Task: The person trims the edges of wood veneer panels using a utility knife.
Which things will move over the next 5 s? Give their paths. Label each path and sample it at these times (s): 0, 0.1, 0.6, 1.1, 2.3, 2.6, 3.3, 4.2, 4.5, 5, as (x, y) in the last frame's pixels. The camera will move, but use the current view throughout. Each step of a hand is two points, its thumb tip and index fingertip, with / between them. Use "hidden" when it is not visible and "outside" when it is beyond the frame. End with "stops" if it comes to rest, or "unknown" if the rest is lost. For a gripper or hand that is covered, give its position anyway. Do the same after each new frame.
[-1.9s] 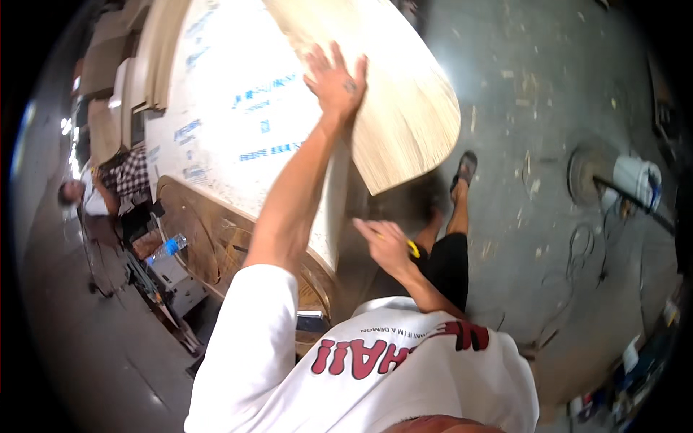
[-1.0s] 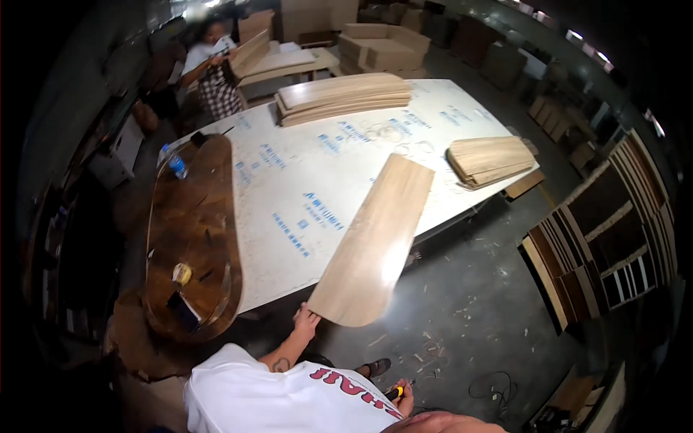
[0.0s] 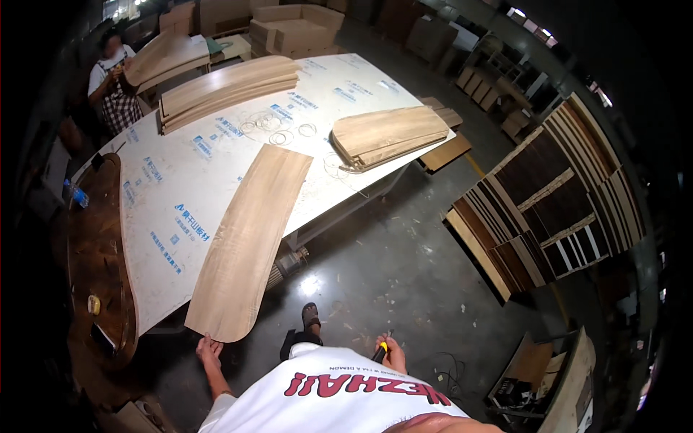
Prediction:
wood veneer panel with rounded corner: (251, 233) (251, 235) (248, 241) (243, 245) (220, 244) (220, 244) (220, 244) (190, 199) (154, 128) (181, 79)
yellow and black utility knife: (381, 349) (385, 339) (381, 289) (372, 270) (244, 232) (227, 241) (252, 244) (332, 170) stops
left hand: (205, 333)/(209, 333) (204, 335)/(209, 335) (210, 335)/(215, 334) (221, 345)/(224, 344) (116, 326)/(102, 334) (117, 319)/(103, 331) (178, 329)/(175, 338) (116, 286)/(106, 287) unknown
right hand: (388, 338)/(384, 336) (393, 328)/(388, 326) (384, 281)/(380, 281) (375, 268)/(373, 274) (247, 227)/(250, 224) (232, 240)/(237, 235) (252, 238)/(260, 232) (290, 157)/(297, 144) (212, 140)/(207, 119) (215, 114)/(209, 113)

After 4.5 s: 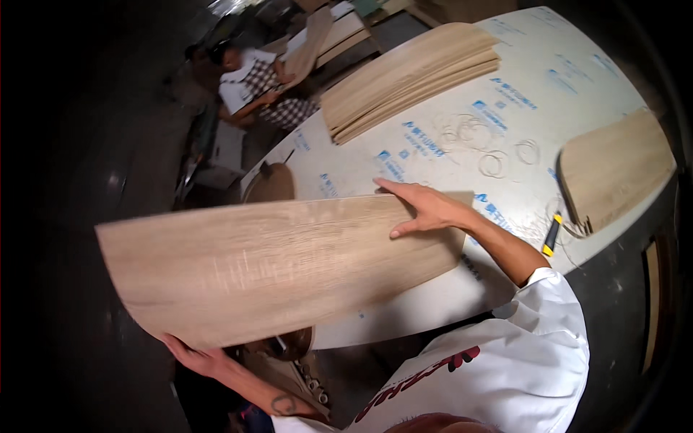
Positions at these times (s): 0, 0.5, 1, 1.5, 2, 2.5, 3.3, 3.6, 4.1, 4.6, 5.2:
wood veneer panel with rounded corner: (298, 265) (330, 110) (372, 99) (374, 28) (407, 62) stops
yellow and black utility knife: (553, 232) (553, 232) (553, 232) (553, 232) (553, 232) (553, 232) (553, 232) (553, 232) (553, 232) (543, 250) (650, 188)
left hand: (165, 334)/(158, 316) (210, 268)/(201, 246) (325, 359)/(325, 361) (341, 348)/(339, 350) (368, 358)/(366, 356) (363, 342)/(358, 334) (422, 390)/(425, 394) (392, 358)/(392, 368) (435, 396)/(436, 403) (460, 368)/(465, 376) (536, 205)/(538, 211)
right hand: (395, 232)/(385, 188) (396, 181)/(386, 171) (394, 95)/(398, 80) (380, 35)/(389, 33) (457, 305)/(457, 312) (416, 229)/(426, 234) (434, 352)/(441, 351) (447, 362)/(447, 361) (540, 251)/(546, 239) (538, 257)/(545, 232) (639, 184)/(635, 183)

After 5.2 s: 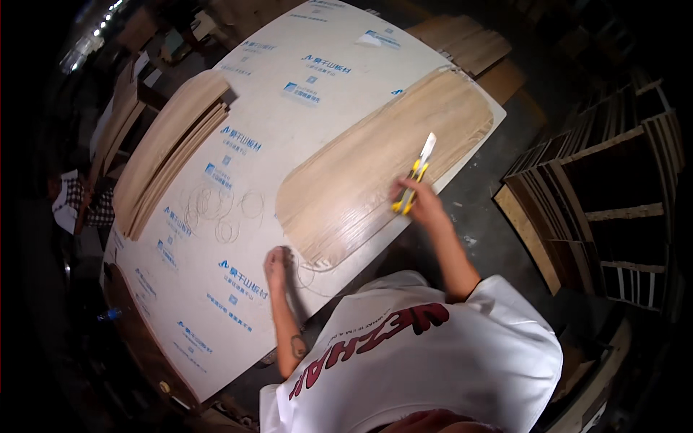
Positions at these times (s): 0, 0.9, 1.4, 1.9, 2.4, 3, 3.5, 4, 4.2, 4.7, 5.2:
wood veneer panel with rounded corner: (379, 168) (358, 177) (312, 207) (233, 270) (177, 377) (225, 398) (227, 364) (233, 346) (230, 345) (233, 344) (227, 338)
yellow and black utility knife: (414, 182) (461, 74) (475, 92) (473, 260) (405, 371) (384, 416) (315, 407) (289, 395) (286, 393) (285, 389) (308, 405)
left hand: (276, 249)/(283, 251) (289, 270)/(290, 266) (227, 326)/(221, 304) (224, 309)/(221, 291) (195, 387)/(177, 363) (215, 374)/(205, 367) (221, 337)/(219, 330) (237, 304)/(230, 294) (230, 296)/(222, 287) (241, 296)/(237, 283) (251, 323)/(235, 309)
right hand: (401, 178)/(396, 178) (465, 94)/(472, 92) (457, 105)/(458, 104) (452, 254)/(448, 244) (397, 361)/(399, 349) (384, 406)/(381, 407) (319, 395)/(320, 393) (290, 382)/(290, 384) (282, 379)/(284, 381) (279, 377)/(283, 378) (308, 406)/(320, 395)

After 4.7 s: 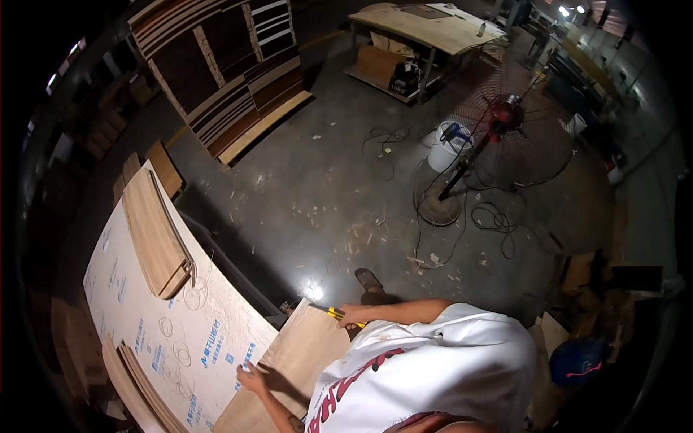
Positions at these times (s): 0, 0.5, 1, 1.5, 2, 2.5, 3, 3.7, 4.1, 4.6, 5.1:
yellow and black utility knife: (341, 316) (345, 279) (302, 281) (301, 289) (304, 285) (304, 283) (315, 261) (315, 285) (308, 281) (307, 292) (306, 290)
left hand: (249, 361)/(241, 365) (268, 351)/(258, 367) (268, 353)/(259, 368) (266, 353)/(257, 368) (269, 353)/(260, 369) (271, 354)/(261, 370) stops
right hand: (339, 327)/(344, 323) (353, 285)/(333, 273) (309, 270)/(297, 278) (303, 279)/(299, 285) (310, 274)/(300, 282) (308, 271)/(300, 282) (325, 259)/(313, 257) (320, 289)/(319, 290) (314, 278)/(305, 277) (318, 285)/(307, 285) (316, 286)/(307, 285)

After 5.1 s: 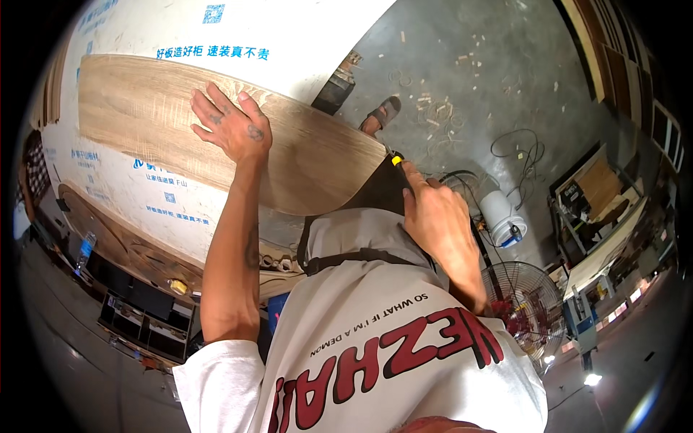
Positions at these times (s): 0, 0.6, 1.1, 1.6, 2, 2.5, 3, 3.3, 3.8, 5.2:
wood veneer panel with rounded corner: (224, 128) (228, 127) (226, 130) (225, 132) (219, 112) (210, 137) (206, 141) (190, 177) (217, 134) (270, 73)
yellow and black utility knife: (401, 166) (404, 170) (401, 139) (400, 148) (418, 136) (385, 190) (382, 193) (351, 215) stops
right hand: (411, 194)/(411, 166) (411, 189)/(413, 166) (384, 138)/(390, 146) (393, 139)/(390, 138) (403, 127)/(398, 123) (363, 185)/(375, 167) (360, 191)/(370, 179) (339, 211)/(339, 207) (350, 207)/(345, 203) (344, 225)/(364, 215)

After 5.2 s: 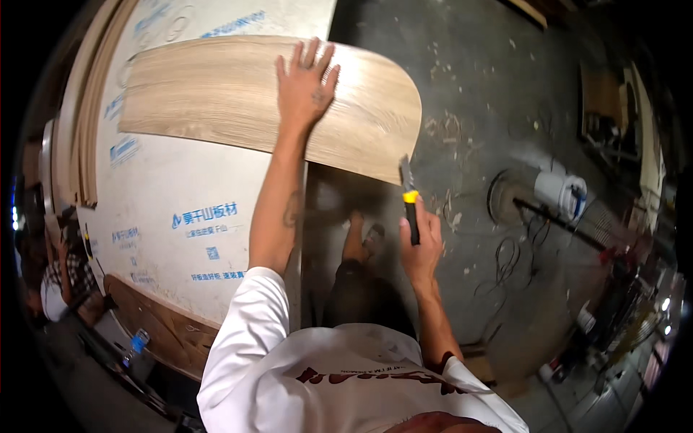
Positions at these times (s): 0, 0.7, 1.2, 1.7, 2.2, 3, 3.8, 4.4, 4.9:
wood veneer panel with rounded corner: (276, 97) (303, 116) (304, 120) (309, 122) (310, 119) (322, 120) (316, 117) (317, 113) (317, 110)
yellow and black utility knife: (410, 206) (399, 216) (402, 215) (409, 203) (415, 188) (441, 175) (431, 184) (407, 210) (401, 213)
left hand: (338, 68)/(332, 46) (327, 62)/(322, 44) (330, 62)/(325, 42) (338, 65)/(331, 45) (326, 63)/(321, 45) (332, 63)/(325, 45) (338, 62)/(331, 42) (331, 58)/(329, 42) (328, 53)/(321, 35)
right hand: (407, 222)/(421, 198) (391, 232)/(405, 211) (396, 231)/(410, 211) (405, 222)/(415, 200) (408, 206)/(418, 183) (440, 180)/(441, 167) (409, 183)/(424, 169) (399, 222)/(418, 201) (389, 228)/(409, 210)

